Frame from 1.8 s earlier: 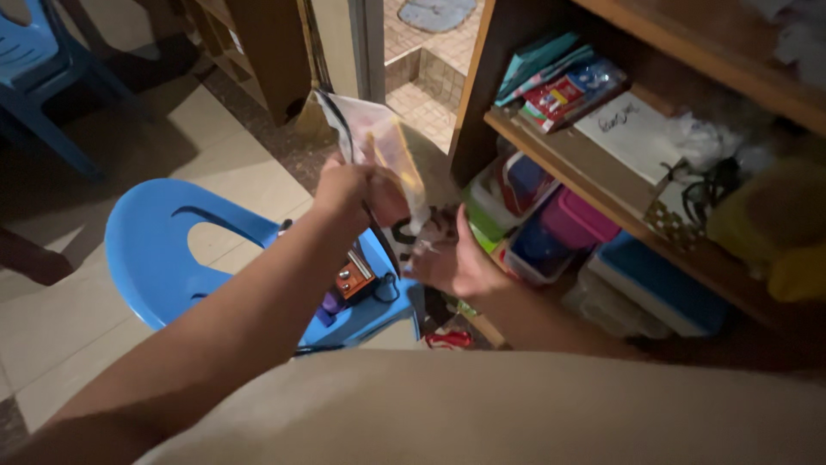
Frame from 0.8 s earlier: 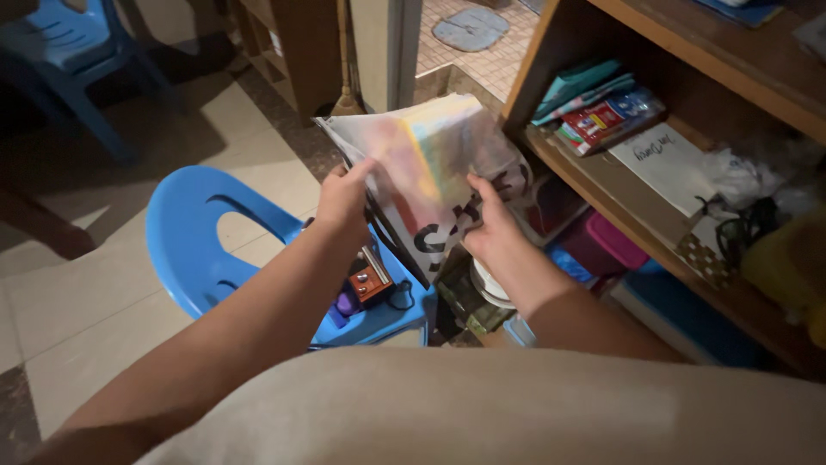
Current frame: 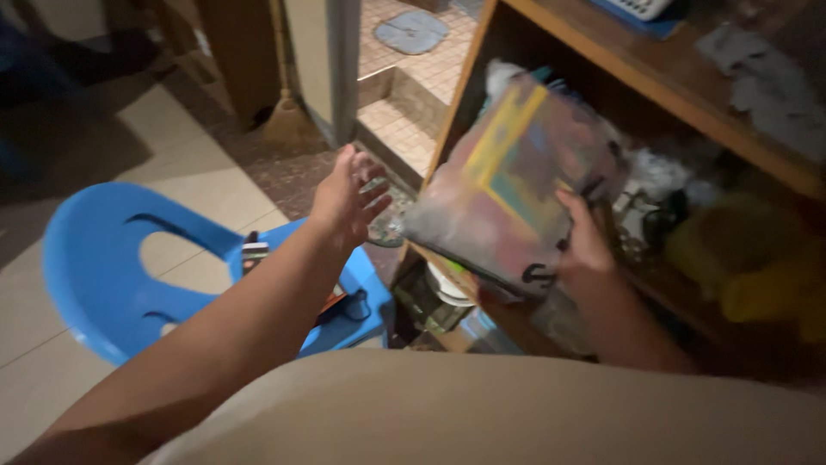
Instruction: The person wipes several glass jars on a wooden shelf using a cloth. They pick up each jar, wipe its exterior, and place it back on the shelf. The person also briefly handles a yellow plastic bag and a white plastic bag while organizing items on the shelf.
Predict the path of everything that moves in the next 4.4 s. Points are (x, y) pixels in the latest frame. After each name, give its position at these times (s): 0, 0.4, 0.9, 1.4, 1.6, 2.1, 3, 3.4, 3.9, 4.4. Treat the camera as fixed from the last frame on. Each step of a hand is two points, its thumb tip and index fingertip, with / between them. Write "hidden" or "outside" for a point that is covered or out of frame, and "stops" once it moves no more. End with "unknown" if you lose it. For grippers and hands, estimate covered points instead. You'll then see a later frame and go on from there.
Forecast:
translucent zip pouch with black lettering: (519, 183) (602, 173) (608, 166) (596, 164) (622, 162) stops
yellow bag of pink and orange containers: (729, 239) (729, 239) (729, 239) (729, 239) (729, 239) (729, 239) outside outside outside outside
crumpled yellow plastic bag: (774, 294) (774, 294) (774, 294) (774, 294) (774, 294) (774, 294) outside outside outside outside
left hand: (348, 148)/(371, 155) (458, 134)/(475, 140) (457, 147)/(472, 153) (481, 148)/(491, 153) (492, 147)/(499, 156) (501, 151)/(505, 156) (591, 195)/(594, 201) (818, 258)/(772, 252) (723, 234)/(691, 227) (754, 287)/(722, 188)
right hand: (562, 193)/(547, 185) (669, 168)/(646, 163) (656, 141)/(641, 136) (638, 152)/(638, 155) (691, 194)/(720, 183) (760, 232)/(783, 232) (787, 214)/(801, 206) (787, 245)/(801, 230) (796, 289)/outside (771, 330)/(786, 257)

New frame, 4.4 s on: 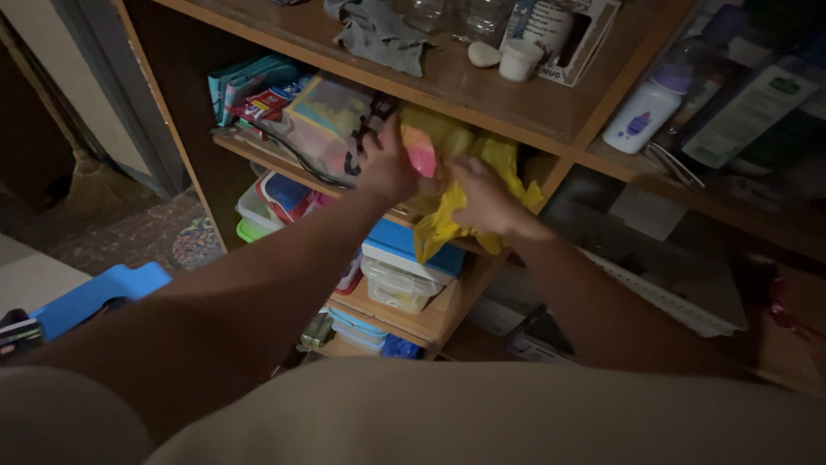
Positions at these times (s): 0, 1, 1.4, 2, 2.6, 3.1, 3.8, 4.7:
yellow bag of pink and orange containers: (430, 152) (357, 173) (335, 172) (256, 175) (115, 164) (87, 153) (54, 146) (93, 140)
crumpled yellow plastic bag: (475, 200) (471, 220) (453, 216) (389, 194) (157, 95) (115, 105) (192, 114) (260, 58)
left hand: (440, 189)/(392, 116) (293, 159)/(326, 161) (274, 161)/(306, 167) (192, 167)/(222, 161) (44, 156)/(77, 151) (33, 137)/(52, 134) outside/(6, 134) (15, 130)/(41, 129)
right hand: (454, 217)/(446, 156) (480, 221)/(461, 191) (480, 195)/(454, 175) (464, 205)/(442, 170) (333, 126)/(343, 119) (295, 146)/(302, 126) (303, 132)/(295, 131) (353, 41)/(345, 42)

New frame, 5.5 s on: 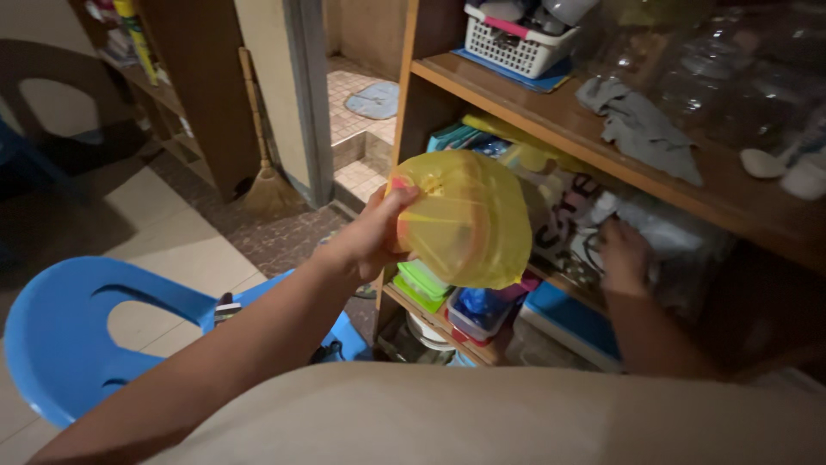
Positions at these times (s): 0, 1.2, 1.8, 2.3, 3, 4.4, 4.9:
yellow bag of pink and orange containers: (461, 217) (448, 235) (451, 240) (426, 244) (441, 264) (413, 269) (360, 265)
plain white plastic bag: (674, 243) (674, 243) (674, 263) (665, 259) (645, 259) (527, 319) (455, 350)
left hand: (415, 189)/(417, 181) (396, 207)/(401, 203) (398, 208)/(409, 204) (375, 214)/(383, 207) (398, 239)/(396, 234) (373, 249)/(380, 245) (325, 245)/(304, 251)
right hand: (616, 228)/(622, 221) (622, 282)/(632, 275) (603, 275)/(613, 261) (660, 278)/(662, 272) (653, 252)/(651, 251) (552, 334)/(547, 335) (488, 329)/(492, 313)

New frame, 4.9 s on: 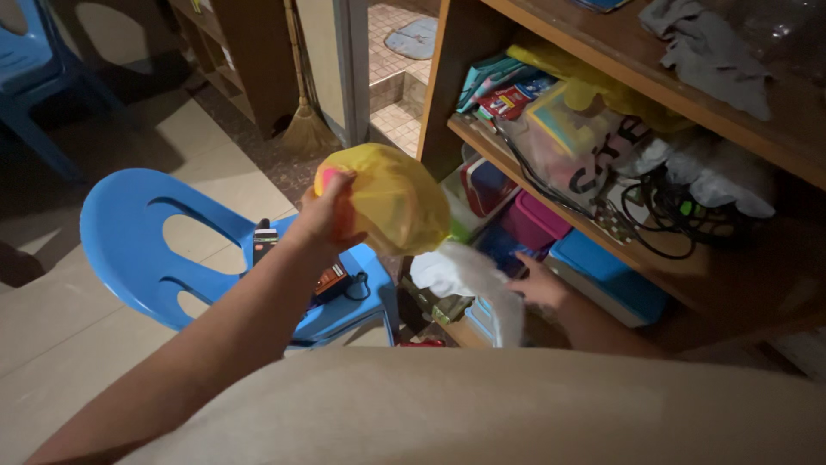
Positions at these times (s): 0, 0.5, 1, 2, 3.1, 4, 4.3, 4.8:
yellow bag of pink and orange containers: (383, 198) (430, 204) (434, 193) (442, 189) (457, 193) (446, 194) (446, 196) (436, 196)
plain white plastic bag: (471, 284) (418, 328) stops
white plastic bag with red print: (649, 158) (649, 158) (639, 155) (646, 181) (648, 224) (659, 232) (651, 238) (586, 171)
left hand: (349, 173)/(330, 181) (393, 175)/(391, 177) (393, 164)/(389, 166) (397, 162)/(399, 164) (410, 160)/(407, 163) (401, 164)/(404, 168) (403, 165)/(404, 167) (392, 166)/(403, 169)
right hand: (508, 276)/(513, 260) (615, 224)/(627, 201) (641, 156)/(623, 156) (659, 185)/(645, 183) (654, 265)/(657, 231) (657, 298)/(659, 265) (669, 270)/(645, 262) (616, 198)/(595, 200)

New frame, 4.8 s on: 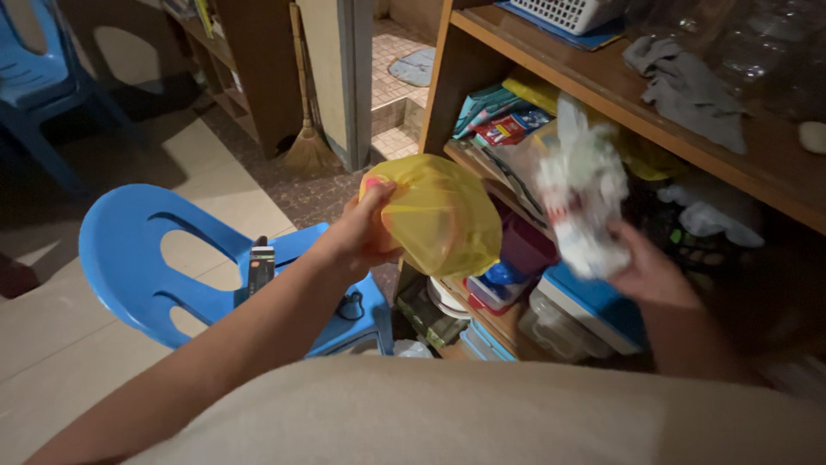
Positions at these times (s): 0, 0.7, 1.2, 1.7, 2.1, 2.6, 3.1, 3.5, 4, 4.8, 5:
yellow bag of pink and orange containers: (432, 214) (411, 205) (405, 201) (408, 188) (439, 212) (570, 237) (725, 259) (740, 267) (733, 262) (711, 274) (711, 274)
white plastic bag with red print: (581, 196) (513, 97) (496, 82) stops
gray cloth: (688, 92) (688, 92) (688, 92) (688, 92) (688, 92) (688, 92) (688, 92) (688, 92) (688, 92) (688, 92) (669, 85)
left hand: (391, 184)/(402, 188) (364, 176)/(359, 182) (358, 174)/(351, 183) (362, 159)/(370, 165) (427, 179)/(444, 187) (601, 220)/(533, 223) (696, 212)/(657, 207) (601, 195)/(597, 204) (529, 183)/(532, 200) (464, 176)/(459, 172) (458, 170)/(457, 166)
right hand: (611, 224)/(590, 225) (528, 77)/(519, 80) (527, 72)/(519, 81) (530, 84)/(531, 95) (464, 255)/(482, 190) (548, 280)/(622, 230) (680, 271)/(791, 258) (718, 265)/(793, 268) (719, 258)/(778, 262) (740, 68)/(792, 23) (644, 75)/(656, 58)

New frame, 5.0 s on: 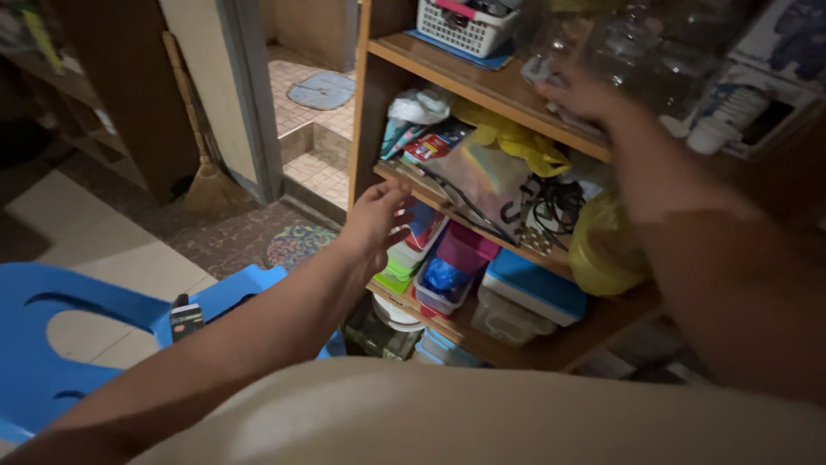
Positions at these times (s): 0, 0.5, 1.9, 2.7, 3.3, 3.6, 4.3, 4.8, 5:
gray cloth: (561, 93) (579, 92) (696, 182) (766, 212) (755, 237) (752, 261) (713, 265) (736, 238) (652, 194)
left hand: (406, 188)/(403, 185) (375, 189)/(377, 188) (470, 259)/(473, 261) (444, 245)/(447, 241) (378, 237)/(384, 235) (357, 240)/(368, 237) (337, 239)/(348, 238) (326, 225)/(336, 222) (334, 216)/(344, 219)
right hand: (541, 87)/(547, 72) (578, 99)/(573, 88) (720, 131)/(729, 123) (746, 182)/(750, 172) (728, 196)/(732, 188) (713, 211)/(715, 200) (705, 218)/(706, 203) (712, 180)/(712, 168) (632, 145)/(632, 133)

